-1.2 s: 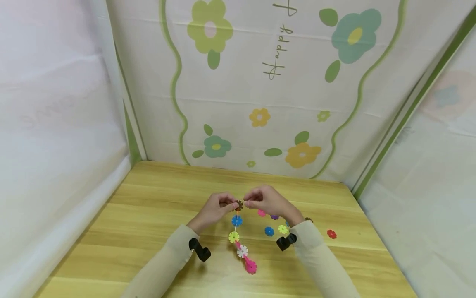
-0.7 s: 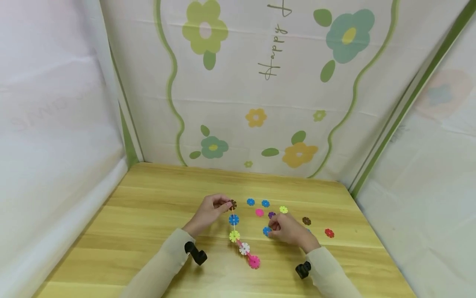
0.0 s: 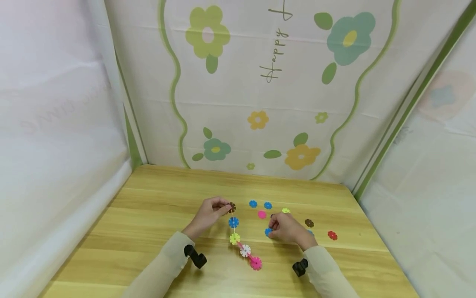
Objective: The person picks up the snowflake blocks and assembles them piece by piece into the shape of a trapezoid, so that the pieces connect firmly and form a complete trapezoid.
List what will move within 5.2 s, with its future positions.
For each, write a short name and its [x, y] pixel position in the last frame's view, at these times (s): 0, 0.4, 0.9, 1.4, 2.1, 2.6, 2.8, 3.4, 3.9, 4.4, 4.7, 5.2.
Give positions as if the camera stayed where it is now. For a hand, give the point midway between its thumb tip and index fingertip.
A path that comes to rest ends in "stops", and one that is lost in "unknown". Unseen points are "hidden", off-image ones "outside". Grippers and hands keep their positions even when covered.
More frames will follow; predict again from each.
multicolored snowflake block chain: [235, 238] [234, 238] [234, 238] [235, 238] [236, 239] [237, 240] [237, 240] [228, 239] [228, 243] [232, 250] [235, 254] [239, 238]
blue snowflake block: [269, 232] [261, 227] [244, 211] [240, 210] [241, 211] [239, 210] [239, 211] [230, 212] [228, 216] [227, 223] [227, 226] [226, 219]
blue snowflake block: [253, 204] [253, 204] [253, 204] [253, 204] [253, 204] [253, 204] [253, 204] [253, 204] [252, 202] [251, 209] [249, 215] [239, 218]
left hand: [231, 209] [230, 209] [231, 208] [232, 208] [234, 208] [232, 208] [232, 210] [224, 211] [225, 215] [227, 226] [228, 230] [228, 223]
right hand: [270, 236] [263, 229] [245, 214] [240, 215] [239, 216] [236, 215] [237, 217] [255, 204] [253, 206] [253, 214] [249, 219] [240, 223]

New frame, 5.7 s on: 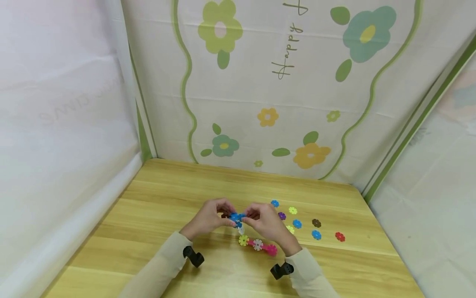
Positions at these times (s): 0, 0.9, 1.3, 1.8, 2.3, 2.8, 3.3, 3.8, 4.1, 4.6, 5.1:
multicolored snowflake block chain: [244, 241] [244, 240] [244, 239] [243, 239] [243, 236] [242, 233] [244, 231] [243, 231] [243, 228] [244, 232] [245, 233]
blue snowflake block: [234, 217] [233, 213] [235, 211] [235, 212] [236, 209] [238, 206] [238, 206] [239, 207] [238, 205] [237, 210] [240, 209]
blue snowflake block: [241, 216] [240, 212] [241, 211] [240, 214] [242, 209] [244, 207] [245, 207] [245, 208] [244, 207] [244, 211] [246, 212]
left hand: [236, 220] [236, 214] [236, 216] [236, 218] [236, 215] [239, 212] stops
right hand: [241, 221] [240, 217] [242, 217] [245, 239] [244, 241] [243, 238] [246, 234] [245, 234] [244, 232] [245, 235] [246, 224]

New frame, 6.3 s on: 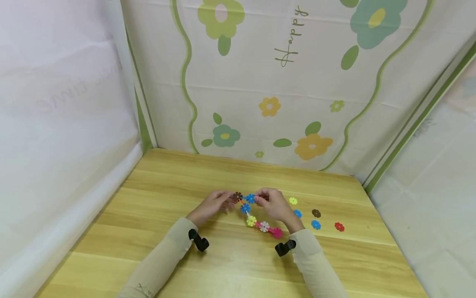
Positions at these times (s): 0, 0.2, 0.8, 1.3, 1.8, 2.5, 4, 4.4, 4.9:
yellow snowflake block: [290, 219] [290, 219] [290, 219] [290, 219] [290, 219] [290, 219] [284, 217] [269, 206] [257, 199]
left hand: [233, 195] [232, 192] [248, 189] [254, 199] [252, 199] [250, 198] stops
right hand: [254, 200] [254, 201] [254, 201] [255, 201] [276, 204] [294, 219] [287, 219] [272, 206] [260, 199]

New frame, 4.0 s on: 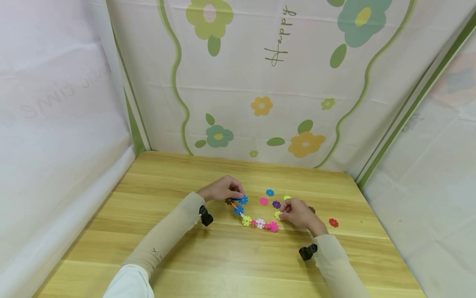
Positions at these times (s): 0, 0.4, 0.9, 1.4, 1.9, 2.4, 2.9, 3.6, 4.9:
yellow snowflake block: [278, 215] [263, 205] [252, 199] [248, 200] stops
left hand: [244, 199] [243, 199] [241, 198] [240, 200] [237, 198] [241, 198] [241, 189] [249, 202] [247, 203]
right hand: [281, 217] [266, 205] [254, 199] [251, 199] [250, 199] [250, 199] [252, 199] [250, 199] [264, 203]

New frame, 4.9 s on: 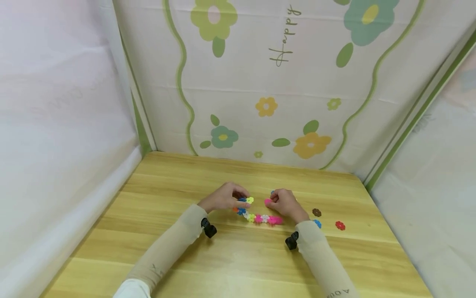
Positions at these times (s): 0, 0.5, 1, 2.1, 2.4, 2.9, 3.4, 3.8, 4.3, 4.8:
pink snowflake block: [269, 202] [268, 200] [261, 196] [255, 198] stops
right hand: [268, 204] [269, 202] [262, 197] [255, 199] [256, 199] [256, 199] [256, 200] [276, 202] [288, 208] [282, 205]

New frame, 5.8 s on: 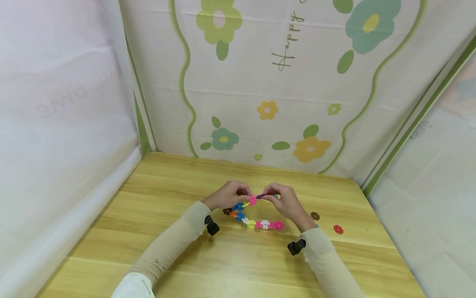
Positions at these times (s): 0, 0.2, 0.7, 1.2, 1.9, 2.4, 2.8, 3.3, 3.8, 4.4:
right hand: [263, 198] [263, 199] [260, 200] [262, 201] [264, 197] [270, 195] [270, 197] [275, 201] [279, 202] [270, 194]

